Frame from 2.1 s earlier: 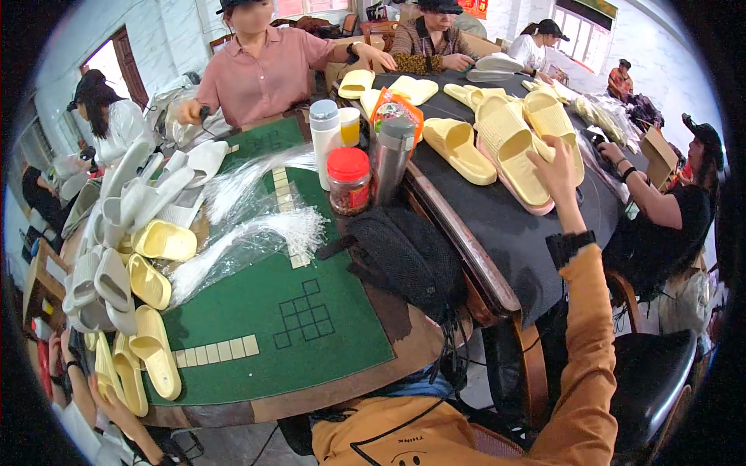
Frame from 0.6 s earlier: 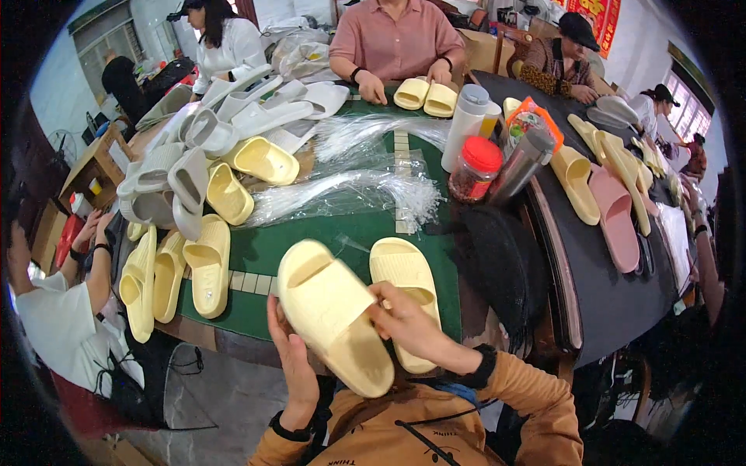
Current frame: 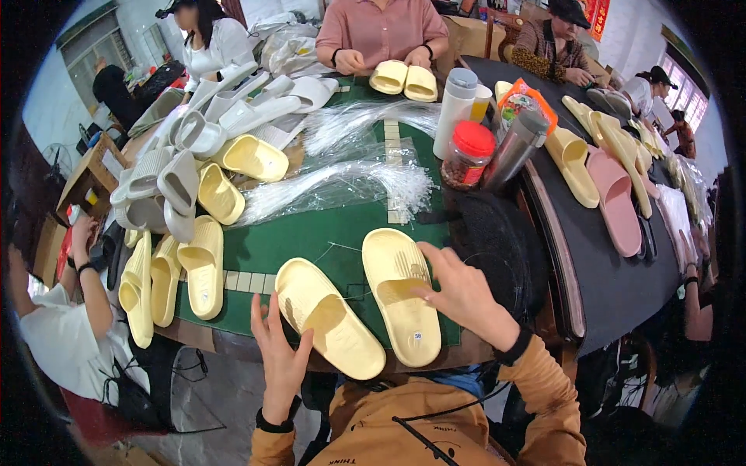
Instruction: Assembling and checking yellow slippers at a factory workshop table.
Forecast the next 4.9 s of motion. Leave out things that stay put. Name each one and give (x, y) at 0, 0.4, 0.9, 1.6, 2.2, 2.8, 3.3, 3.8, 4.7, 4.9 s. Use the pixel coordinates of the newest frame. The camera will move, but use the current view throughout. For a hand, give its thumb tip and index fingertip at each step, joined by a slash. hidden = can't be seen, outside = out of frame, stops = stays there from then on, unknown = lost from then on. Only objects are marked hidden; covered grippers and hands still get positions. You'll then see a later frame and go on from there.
yellow slipper without sticker: (330, 318) (343, 314) (365, 312) (358, 314) (370, 308) (370, 308) (370, 308) (370, 308) (359, 307) (359, 307)
yellow slipper with size sticker: (401, 296) (405, 301) (415, 305) (421, 307) stops
thin clear plastic tie: (345, 247) (345, 247) hidden hidden (414, 328) (417, 332) (392, 348) (400, 325) (378, 246) (375, 240)
left hand: (307, 333)/(272, 295) (318, 323)/(305, 288) (336, 322)/(335, 288) (337, 325)/(332, 292) (393, 345)/(402, 320) (385, 389)/(377, 386) (371, 410)/(364, 409) (375, 349)/(367, 351) (383, 323)/(375, 317) (385, 322)/(376, 316)
right hand: (417, 287)/(424, 244) (430, 292)/(428, 248) (440, 305)/(439, 265) (394, 258)/(331, 252) (433, 332)/(426, 334) (465, 322)/(466, 298) (428, 338)/(420, 328) (430, 325)/(434, 305) (381, 228)/(387, 222) (369, 226)/(379, 226)

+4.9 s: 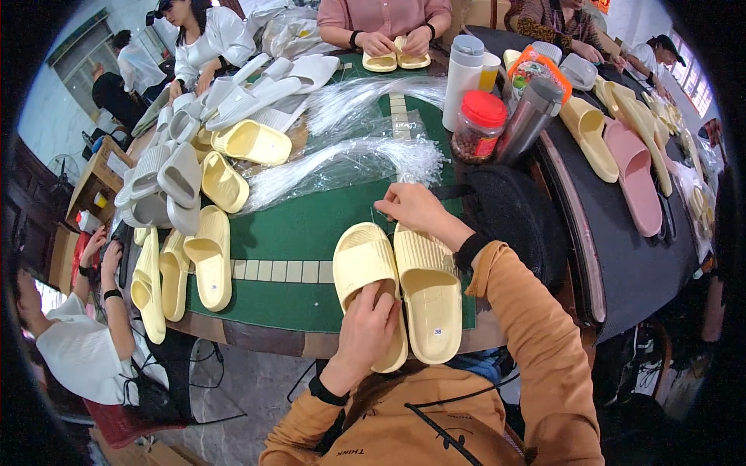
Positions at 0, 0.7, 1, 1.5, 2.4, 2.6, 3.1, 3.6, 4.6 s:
left hand: (397, 305)/(389, 299) (398, 310)/(392, 292) (360, 259)/(363, 234) (379, 228)/(382, 224) (384, 230)/(384, 228) (383, 229)/(383, 228) (380, 228)/(381, 226) (378, 225)/(383, 225) (383, 230)/(384, 230)
right hand: (378, 205)/(389, 204) (384, 212)/(386, 213) (386, 226)/(386, 226) (394, 219)/(388, 215) (393, 227)/(393, 223) (393, 227)/(392, 222) (394, 228)/(391, 221) (407, 215)/(395, 211) (398, 222)/(396, 219)

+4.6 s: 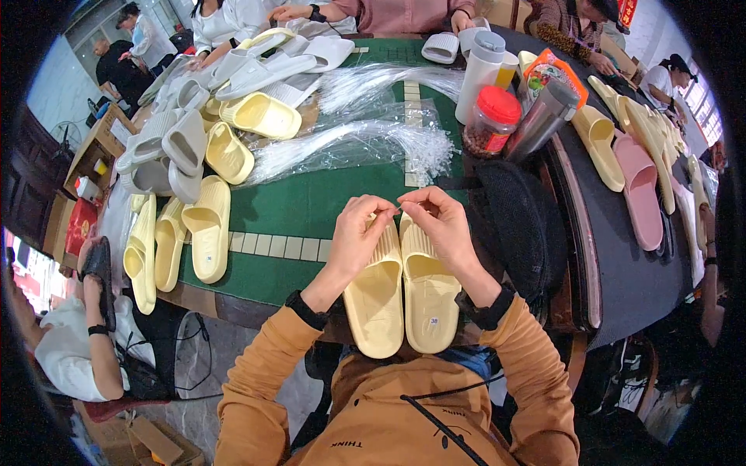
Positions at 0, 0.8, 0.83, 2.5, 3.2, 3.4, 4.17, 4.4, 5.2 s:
right hand: (405, 206)/(402, 203) (410, 204)/(403, 203) (410, 204)/(403, 202) (406, 207)/(400, 204) (410, 206)/(398, 194) (410, 206)/(397, 199) (667, 188)/(663, 175) (719, 223)/(715, 207) (671, 192)/(678, 190)

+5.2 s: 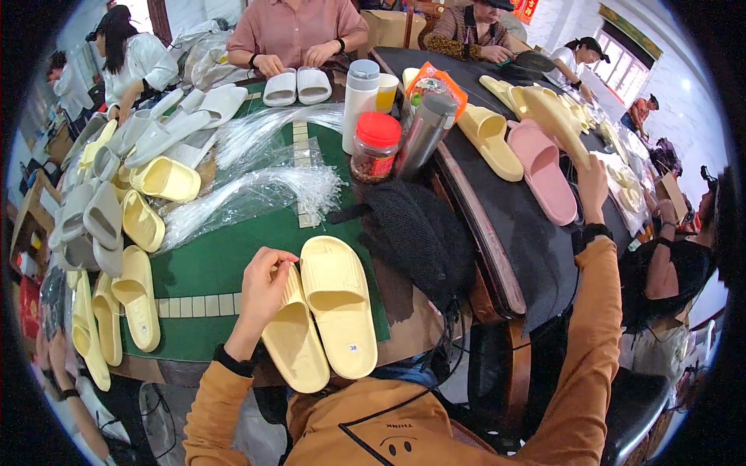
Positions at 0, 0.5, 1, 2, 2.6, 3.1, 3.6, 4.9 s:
yellow slipper without sticker: (291, 324) (283, 319) (261, 325) (88, 336) (100, 324) stops
yellow slipper with size sticker: (338, 306) (334, 307) (313, 322) (116, 316) (108, 301) (111, 309) stops
yellow slipper without sticker: (534, 114) (531, 149) (335, 255) (282, 341) (282, 341) (284, 338) (281, 334) (281, 327)
yellow slipper with size sticker: (559, 125) (601, 134) (412, 187) (389, 238) (318, 270) (339, 295) (337, 306) (340, 319)
thin clear plastic tie: hidden hidden hidden (297, 298) (297, 298) (297, 298) hidden (362, 380)
left hand: (286, 263)/(292, 260) (322, 337)/(324, 317) (316, 343)/(296, 313) (106, 332)/(97, 327) (132, 335)/(114, 314) (283, 349)/(264, 310) (268, 351)/(245, 317) (334, 406)/(334, 399)
right hand: (581, 162)/(588, 158) (646, 205)/(653, 195) (532, 244)/(537, 230) (398, 264)/(404, 234) (320, 316)/(308, 293) (323, 326)/(320, 303) (356, 297)/(356, 270) (480, 334)/(472, 300)

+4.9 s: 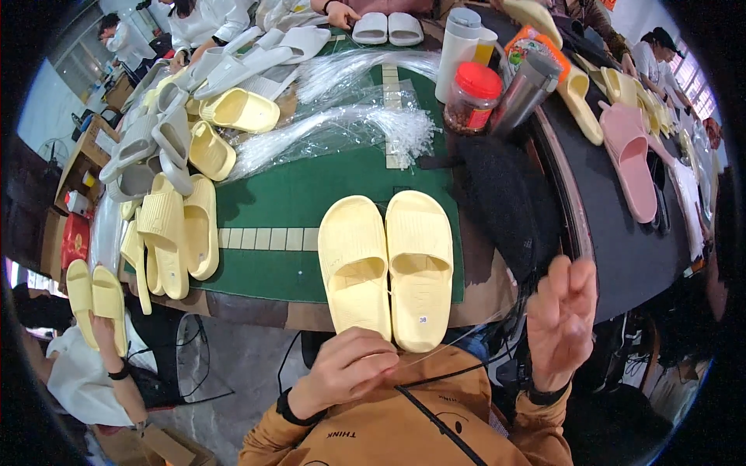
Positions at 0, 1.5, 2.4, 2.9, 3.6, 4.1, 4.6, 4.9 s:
yellow slipper without sticker: (354, 269) (356, 270) (356, 272) (356, 272) (365, 270) (365, 281) stops
thin clear plastic tie: (455, 340) (389, 258) (385, 216) (394, 192) (401, 195) (391, 204) stops
left hand: (391, 364)/(394, 357) (384, 301)/(373, 260) (403, 278)/(379, 277) (403, 276)/(378, 272) (407, 287)/(385, 272) (386, 210)/(391, 197) (389, 206)/(390, 199) (386, 202)/(383, 199)
right hand: (573, 311)/(569, 272) (396, 282)/(404, 265) (432, 255)/(427, 238) (410, 176)/(409, 175) (408, 181)/(412, 183) (402, 201)/(399, 200) (406, 200)/(403, 194) (405, 204)/(403, 201)

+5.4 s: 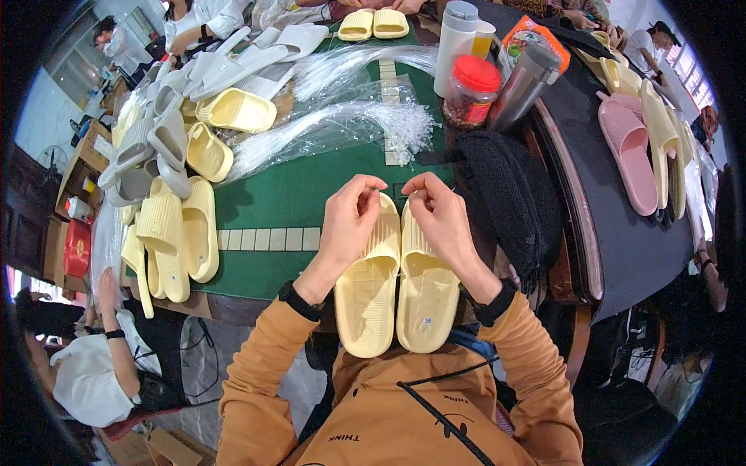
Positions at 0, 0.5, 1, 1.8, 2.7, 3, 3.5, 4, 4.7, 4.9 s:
thin clear plastic tie: (393, 191) (401, 200) (419, 192) (390, 194) (394, 198) (392, 194) (398, 191) (399, 199) (400, 197) (406, 198)
left hand: (377, 194)/(380, 189) (392, 200)/(392, 197) (391, 200)/(393, 197) (381, 191)/(385, 189) (387, 197)/(388, 197) (380, 193)/(381, 190) (377, 194)/(376, 192) (393, 203)/(392, 196) (388, 201)/(385, 196) (393, 206)/(392, 200)
right hand: (414, 198)/(411, 195) (452, 174)/(445, 169) (457, 185)/(454, 181) (401, 198)/(401, 196) (403, 202)/(402, 196) (413, 201)/(407, 195) (422, 191)/(419, 187) (409, 199)/(408, 195) (413, 197)/(416, 192) (416, 193)/(421, 189)

